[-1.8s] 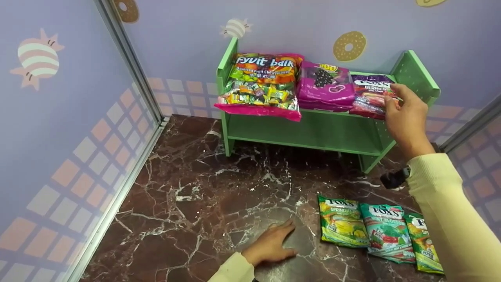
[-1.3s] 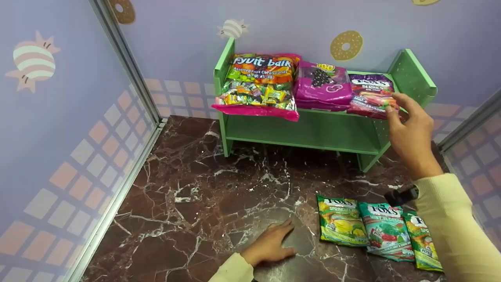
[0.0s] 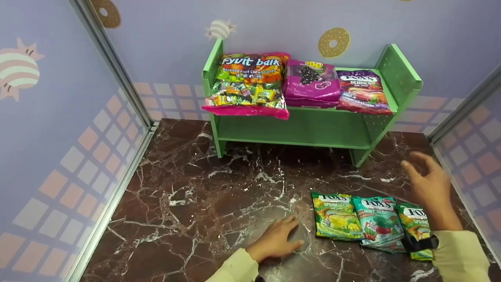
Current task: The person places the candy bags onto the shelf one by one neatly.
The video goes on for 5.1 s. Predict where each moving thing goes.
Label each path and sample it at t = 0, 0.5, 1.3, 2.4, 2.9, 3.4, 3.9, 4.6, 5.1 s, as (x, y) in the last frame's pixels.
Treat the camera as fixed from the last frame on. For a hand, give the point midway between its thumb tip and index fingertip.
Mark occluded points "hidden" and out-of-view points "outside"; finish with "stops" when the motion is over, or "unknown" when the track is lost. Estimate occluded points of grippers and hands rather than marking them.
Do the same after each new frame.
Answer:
green and yellow Fox's candy bag: (417, 230) (417, 230) hidden (405, 228) (393, 226) (378, 223) (366, 221) (347, 219) (334, 216)
teal Fox's mint candy bag: (380, 223) (380, 223) (380, 223) (365, 220) (351, 218) (341, 217) (331, 215) (315, 212) (304, 210)
green and yellow Fox's candy bag: (337, 215) (337, 215) (336, 215) (323, 214) (310, 212) (303, 211) (294, 210) (277, 207) (269, 206)
left hand: (299, 227) (318, 226) (336, 235) (323, 233) (311, 230) (303, 228) (294, 226) (277, 222) (268, 221)
right hand: (404, 154) (404, 188) unknown

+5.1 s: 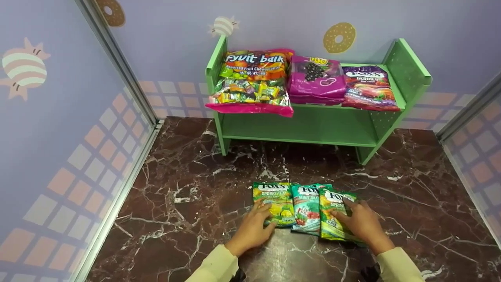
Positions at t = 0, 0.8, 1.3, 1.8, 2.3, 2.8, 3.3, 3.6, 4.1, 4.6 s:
green and yellow Fox's candy bag: (339, 215) (325, 213) (325, 213) (327, 213) (327, 213) (327, 212) (328, 209) (327, 207) (326, 204) (324, 197)
teal Fox's mint candy bag: (308, 208) (296, 207) (299, 208) (307, 201) stops
left hand: (272, 219) (264, 214) (284, 210) (305, 213) (313, 216) (311, 214) (311, 211) (310, 208) (307, 205) (310, 201)
right hand: (335, 202) (325, 200) (334, 205) (336, 218) (334, 222) (334, 217) (335, 213) (335, 211) (334, 208) (331, 202)

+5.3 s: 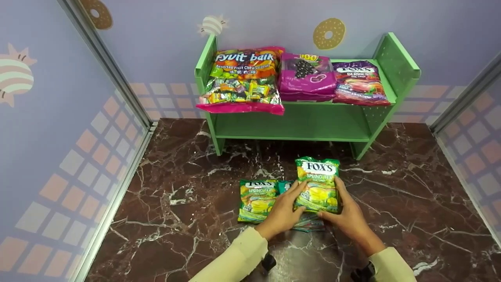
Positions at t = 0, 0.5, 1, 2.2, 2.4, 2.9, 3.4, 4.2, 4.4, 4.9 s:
green and yellow Fox's candy bag: (317, 185) (316, 177) (313, 167) (307, 148) (306, 146) (307, 141) (307, 140) (318, 134) (321, 132) (332, 131)
left hand: (303, 190) (304, 184) (301, 174) (296, 153) (296, 151) (296, 146) (296, 142) (292, 145) (292, 150) (290, 171)
right hand: (324, 191) (323, 183) (320, 172) (313, 150) (312, 148) (312, 142) (313, 142) unknown

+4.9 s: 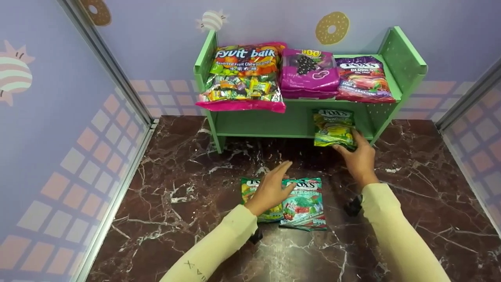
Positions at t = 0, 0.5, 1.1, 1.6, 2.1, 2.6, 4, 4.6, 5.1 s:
green and yellow Fox's candy bag: (334, 128) (342, 125) (346, 123) stops
left hand: (292, 170) (290, 186) (287, 198) (287, 201) (286, 201) (283, 202) (285, 207) stops
right hand: (340, 132) (349, 130) (354, 128) (352, 128) (341, 141) (319, 176) (309, 207) stops

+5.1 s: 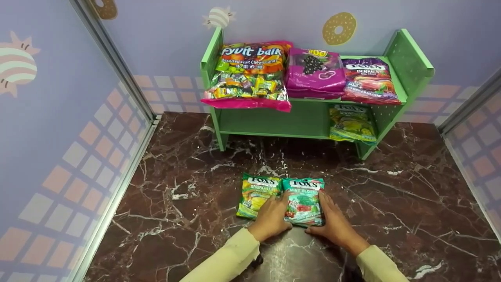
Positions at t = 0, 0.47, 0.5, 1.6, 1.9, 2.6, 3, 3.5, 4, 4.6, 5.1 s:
teal Fox's mint candy bag: (304, 201) (304, 199) (304, 198) (304, 187) (303, 183) (300, 171) (298, 164) (298, 157) (299, 150) (299, 146) (299, 141)
left hand: (288, 204) (289, 200) (289, 200) (289, 190) (288, 187) (285, 175) (283, 169) unknown
right hand: (310, 206) (311, 202) (311, 202) (312, 191) (311, 187) (309, 175) (307, 169) (305, 160) (305, 152) (304, 149) (303, 146)

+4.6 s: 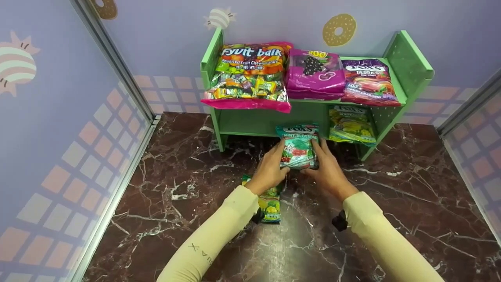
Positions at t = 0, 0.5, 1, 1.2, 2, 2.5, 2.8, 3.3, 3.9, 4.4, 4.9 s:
teal Fox's mint candy bag: (298, 146) (299, 142) (299, 138) (299, 136) (300, 132) (299, 130) (298, 129) (299, 126) (300, 124) stops
left hand: (285, 149) (287, 144) (289, 140) (289, 139) (287, 137) (284, 142) (282, 150) (267, 166) (256, 187) (251, 198) (249, 200)
right hand: (304, 150) (303, 147) (303, 143) (303, 142) (302, 139) (302, 136) (301, 133) (302, 131) (302, 128) stops

